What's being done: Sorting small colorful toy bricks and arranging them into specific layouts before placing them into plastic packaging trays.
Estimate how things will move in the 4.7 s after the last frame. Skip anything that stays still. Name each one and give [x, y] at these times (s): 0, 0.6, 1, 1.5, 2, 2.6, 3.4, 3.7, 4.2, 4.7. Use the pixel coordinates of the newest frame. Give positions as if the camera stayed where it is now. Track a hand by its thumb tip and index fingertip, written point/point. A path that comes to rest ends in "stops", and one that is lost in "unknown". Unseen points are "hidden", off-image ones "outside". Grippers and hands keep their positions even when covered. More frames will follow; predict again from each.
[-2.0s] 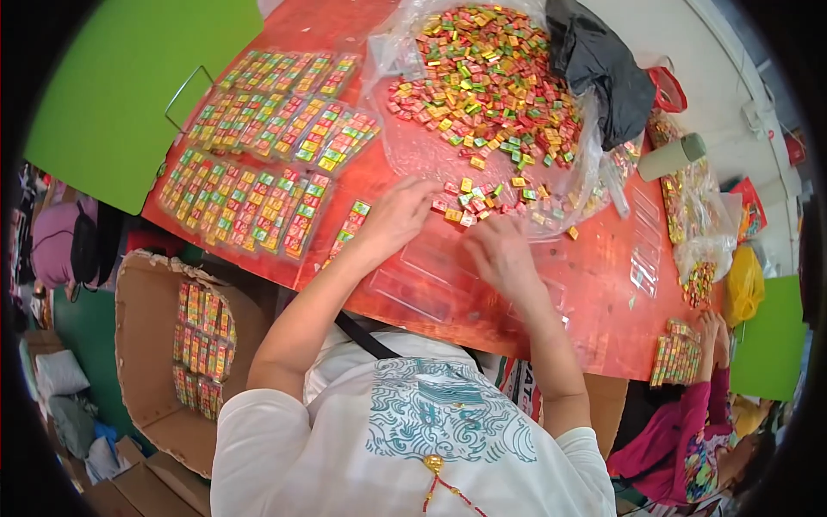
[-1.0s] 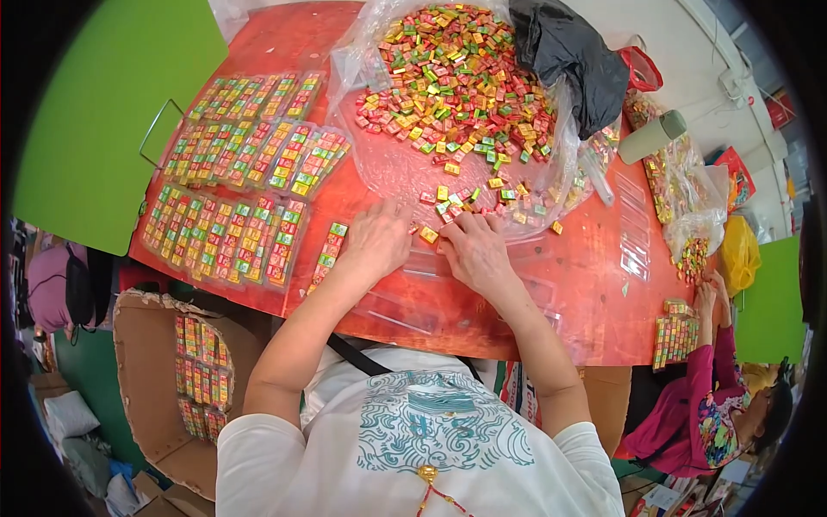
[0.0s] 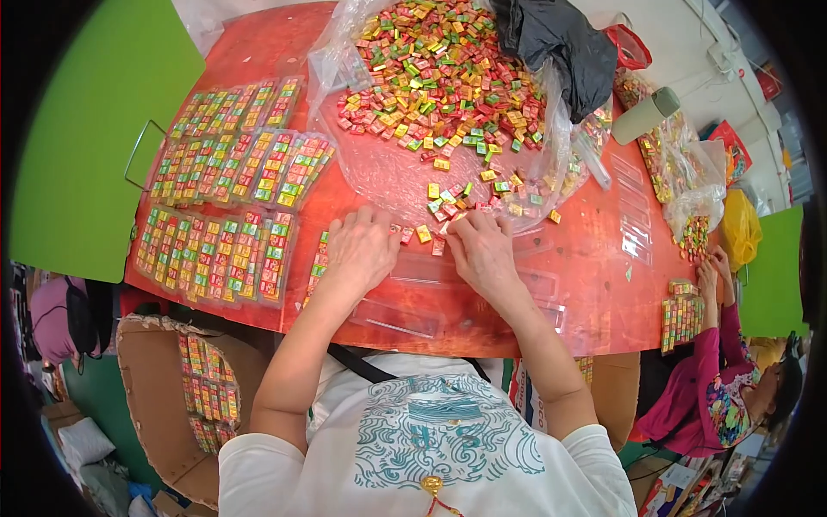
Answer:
left hand: [395, 236]/[383, 225] [431, 204]/[431, 193] [428, 206]/[437, 194] [415, 197]/[422, 182] [383, 234]/[382, 217] [416, 243]/[417, 227] [422, 250]/[426, 229] [406, 253]/[407, 219] [397, 254]/[394, 218] [403, 252]/[405, 214]
right hand: [447, 238]/[451, 232] [444, 251]/[449, 243] [439, 254]/[446, 242] [439, 252]/[445, 240] [437, 249]/[443, 230] [439, 248]/[444, 233] [449, 227]/[456, 225] [447, 229]/[456, 221] [432, 241]/[440, 227] [433, 244]/[441, 224]

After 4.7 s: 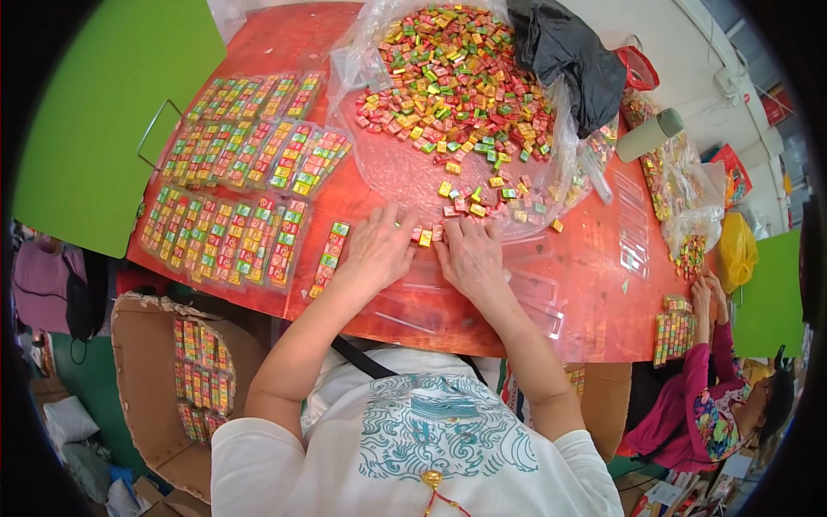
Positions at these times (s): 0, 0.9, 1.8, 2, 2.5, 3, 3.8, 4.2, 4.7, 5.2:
clear plastic packaging tray: [423, 275] [423, 275] [423, 275] [423, 275] [423, 275] [435, 279] [434, 278] [387, 258] [326, 255] [328, 257]
clear plastic packaging tray: [401, 317] [401, 317] [401, 317] [401, 317] [401, 317] [401, 317] [401, 317] [401, 317] [399, 307] [421, 282]
row of colorful toy bricks: [424, 237] [440, 238] [420, 237] [420, 238] [434, 275] [433, 277] [442, 277] [402, 250] [329, 248] [328, 257]
left hand: [409, 249]/[413, 213] [425, 248]/[436, 214] [398, 243]/[412, 220] [398, 241]/[411, 223] [408, 281]/[420, 259] [430, 323]/[438, 270] [418, 292]/[440, 258] [386, 280]/[394, 241] [333, 276]/[324, 248] [442, 226]/[449, 198]
right hand: [438, 243]/[447, 225] [465, 242]/[465, 227] [441, 251]/[441, 232] [439, 248]/[441, 233] [455, 285]/[456, 266] [465, 286]/[467, 275] [461, 286]/[463, 265] [468, 284]/[468, 265] [424, 322]/[418, 299] [482, 220]/[482, 200]

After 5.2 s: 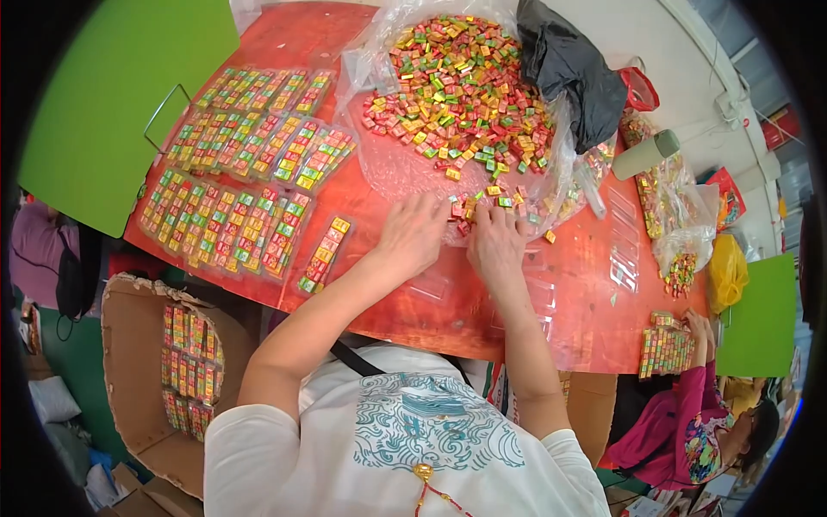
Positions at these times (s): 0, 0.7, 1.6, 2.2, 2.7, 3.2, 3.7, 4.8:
left hand: [436, 229]/[444, 202] [423, 205]/[428, 183] [412, 207]/[415, 188] [412, 213]/[411, 198] [418, 213]/[415, 195] [405, 213]/[402, 198] [404, 213]/[405, 197] [434, 210]/[434, 189]
right hand: [475, 225]/[476, 206] [442, 212]/[448, 205] [428, 218]/[434, 208] [427, 218]/[433, 210] [440, 203]/[440, 192] [442, 200]/[440, 186] [449, 194]/[450, 183] [446, 197]/[457, 195]

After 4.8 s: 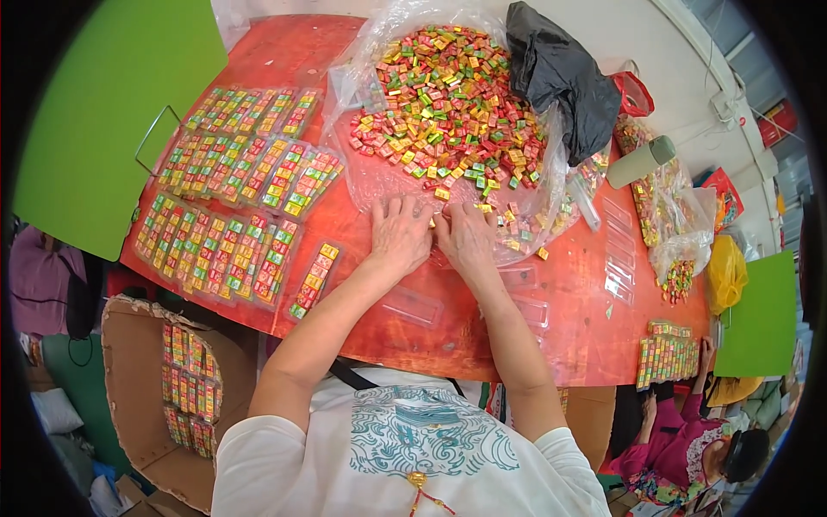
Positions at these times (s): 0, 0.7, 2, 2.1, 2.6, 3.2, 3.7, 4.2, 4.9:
clear plastic packaging tray: [407, 306] [407, 306] [407, 306] [407, 306] [407, 306] [407, 306] [393, 300] [388, 295] [397, 298]
row of colorful toy bricks: [432, 222] [436, 218] [426, 219] [423, 219] [418, 218] [411, 259] [394, 298] [388, 295] [397, 298]
left hand: [427, 230]/[427, 209] [430, 228]/[429, 204] [413, 239]/[412, 198] [404, 245]/[400, 205] [397, 234]/[398, 215] [383, 273]/[395, 252] [363, 307]/[383, 278] [355, 311]/[364, 278] [373, 309]/[383, 290]
right hand: [439, 218]/[450, 215] [447, 198]/[451, 191] [453, 223]/[448, 195] [450, 222]/[444, 193] [434, 224]/[426, 203] [435, 263]/[431, 247] [417, 316]/[415, 293] [420, 322]/[417, 302] [429, 313]/[426, 294]

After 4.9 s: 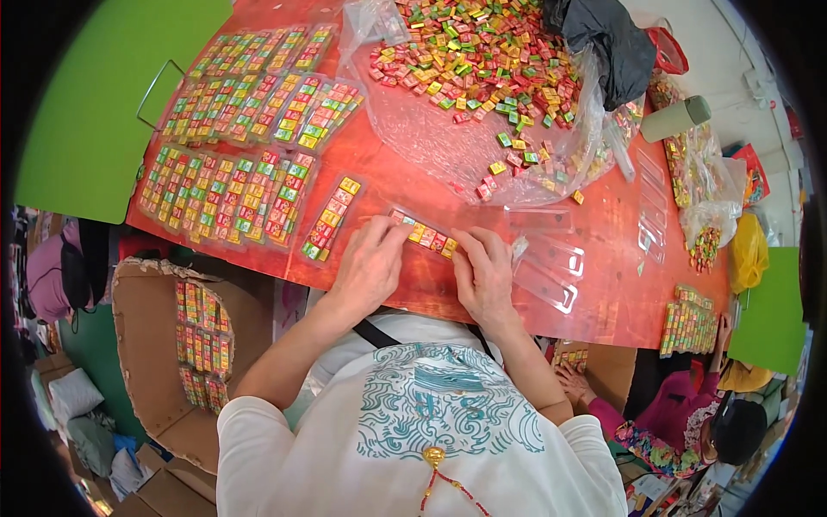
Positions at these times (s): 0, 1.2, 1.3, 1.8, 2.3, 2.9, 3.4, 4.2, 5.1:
clear plastic packaging tray: [424, 237] [426, 236] [426, 235] [425, 231] [415, 221] [329, 216] [321, 196] [322, 204] [322, 204]
row of colorful toy bricks: [424, 237] [431, 238] [431, 237] [430, 234] [429, 224] [337, 201] [327, 183] [322, 204] [322, 204]
left hand: [397, 248]/[409, 227] [436, 259]/[442, 222] [436, 261]/[442, 223] [435, 259]/[439, 219] [416, 246]/[424, 213] [349, 226]/[352, 184] [350, 216]/[347, 174] [394, 241]/[391, 204] outside
right hand: [459, 254]/[456, 232] [457, 250]/[459, 241] [455, 250]/[458, 237] [454, 243]/[458, 223] [471, 245]/[472, 227] [459, 251]/[460, 234] [454, 253]/[453, 239] [456, 250]/[452, 238] [472, 239]/[466, 231]

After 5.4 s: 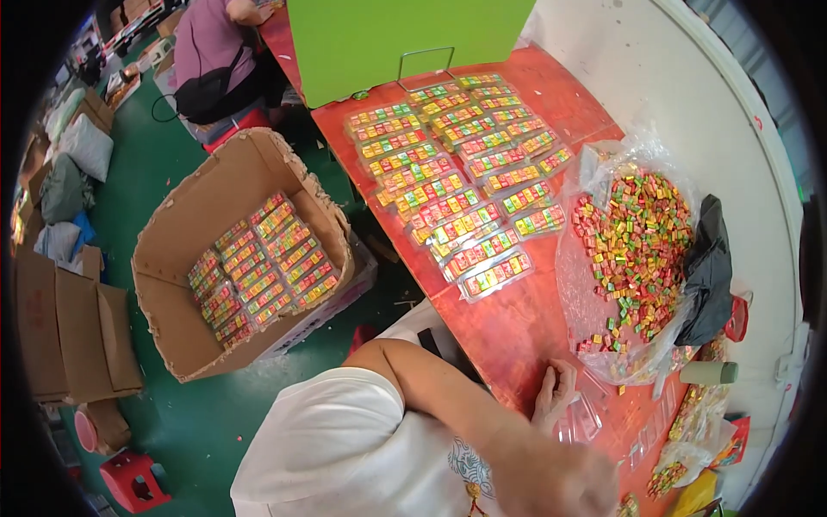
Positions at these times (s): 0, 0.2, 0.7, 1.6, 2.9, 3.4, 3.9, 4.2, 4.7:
left hand: outside [593, 421]/[610, 413] [569, 348]/[579, 345] [572, 353]/[577, 350] [564, 375]/[593, 354] [554, 367]/[584, 353] [569, 339]/[583, 328] [566, 342]/[581, 337] [574, 317]/[591, 302]
right hand: [551, 370]/[552, 363] [555, 367]/[556, 363] [564, 361]/[565, 355] [566, 358]/[568, 348] [548, 395]/[570, 383] [547, 400]/[557, 387] [565, 408]/[576, 399] [570, 401]/[584, 392] [613, 310]/[629, 309]

